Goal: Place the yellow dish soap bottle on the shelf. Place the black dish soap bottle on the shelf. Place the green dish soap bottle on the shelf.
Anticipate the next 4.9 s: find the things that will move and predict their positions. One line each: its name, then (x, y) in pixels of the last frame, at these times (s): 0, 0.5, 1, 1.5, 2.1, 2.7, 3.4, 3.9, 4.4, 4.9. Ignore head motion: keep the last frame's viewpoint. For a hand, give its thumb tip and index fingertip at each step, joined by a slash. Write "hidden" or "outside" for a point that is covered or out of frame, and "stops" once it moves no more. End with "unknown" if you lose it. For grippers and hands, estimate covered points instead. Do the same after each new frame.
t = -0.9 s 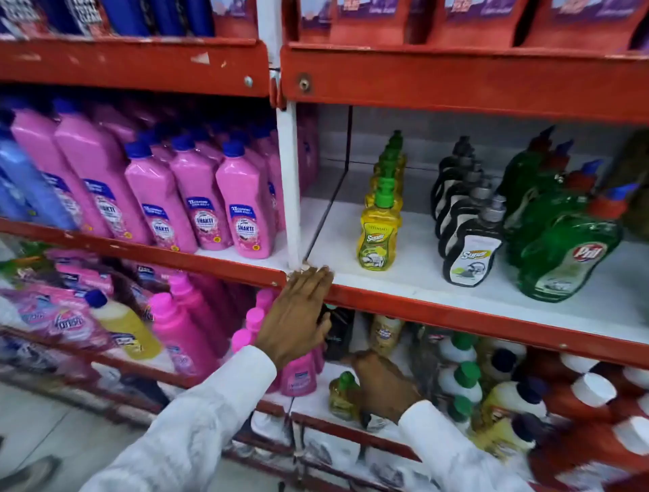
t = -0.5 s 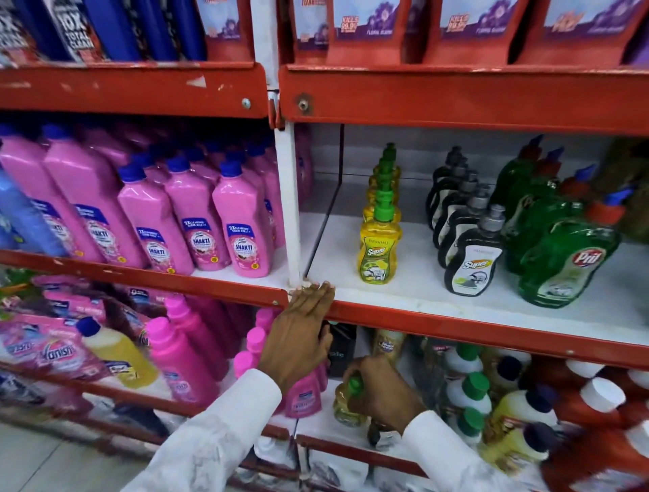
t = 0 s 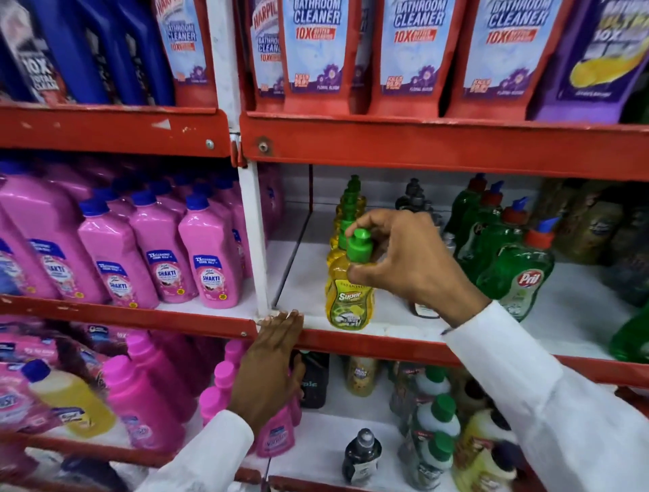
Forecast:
yellow dish soap bottle with green cap: (350, 290) (336, 296) stops
black dish soap bottle with grey cap: (362, 459) (362, 459) (362, 459) (363, 455) (454, 305) (427, 298) stops
green Pril dish soap bottle: (634, 338) (634, 338) (634, 338) (634, 338) (634, 338) (634, 338) outside (606, 287) (540, 301) (524, 303)
left hand: (298, 363)/(300, 318) (304, 369)/(300, 315) (337, 374)/(348, 335) (340, 382)/(350, 334) (352, 380)/(356, 336) (388, 384)/(389, 345) (477, 401)/(483, 351) (486, 394)/(483, 343) (491, 367)/(491, 333) (504, 343)/(491, 314)
right hand: (350, 275)/(348, 241) (333, 280)/(330, 247) (394, 387)/(391, 371) (365, 452)/(359, 433) (448, 277)/(461, 246) (436, 285)/(449, 250) (629, 323)/outside (564, 299)/(619, 296) (509, 317)/(554, 303) (548, 333)/(542, 311)

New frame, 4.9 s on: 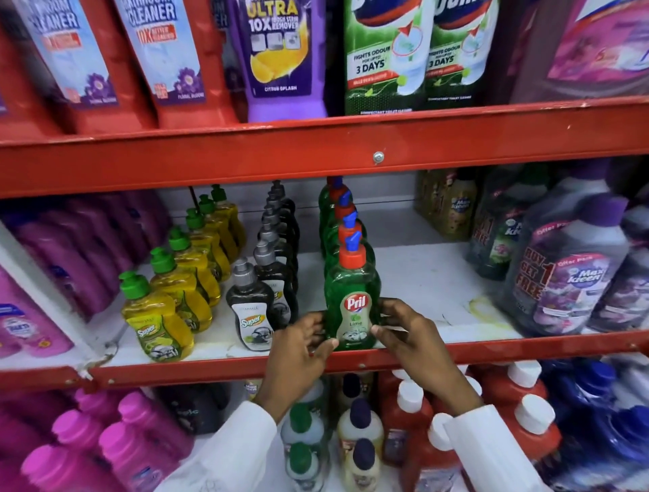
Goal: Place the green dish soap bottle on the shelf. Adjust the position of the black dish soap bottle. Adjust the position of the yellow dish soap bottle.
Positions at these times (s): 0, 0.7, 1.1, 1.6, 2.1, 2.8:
black dish soap bottle with grey cap: (251, 311) (251, 311) (251, 311) (262, 314) (271, 316) (264, 317)
left hand: (337, 344)/(328, 315) (339, 339)/(334, 312) (233, 332)/(226, 305) (253, 339)/(248, 318) (262, 342)/(258, 318) (133, 349)/(136, 324)
right hand: (376, 327)/(372, 305) (379, 330)/(378, 305) (333, 349)/(326, 339) (281, 334)/(278, 312) (288, 336)/(288, 316) (173, 345)/(174, 316)

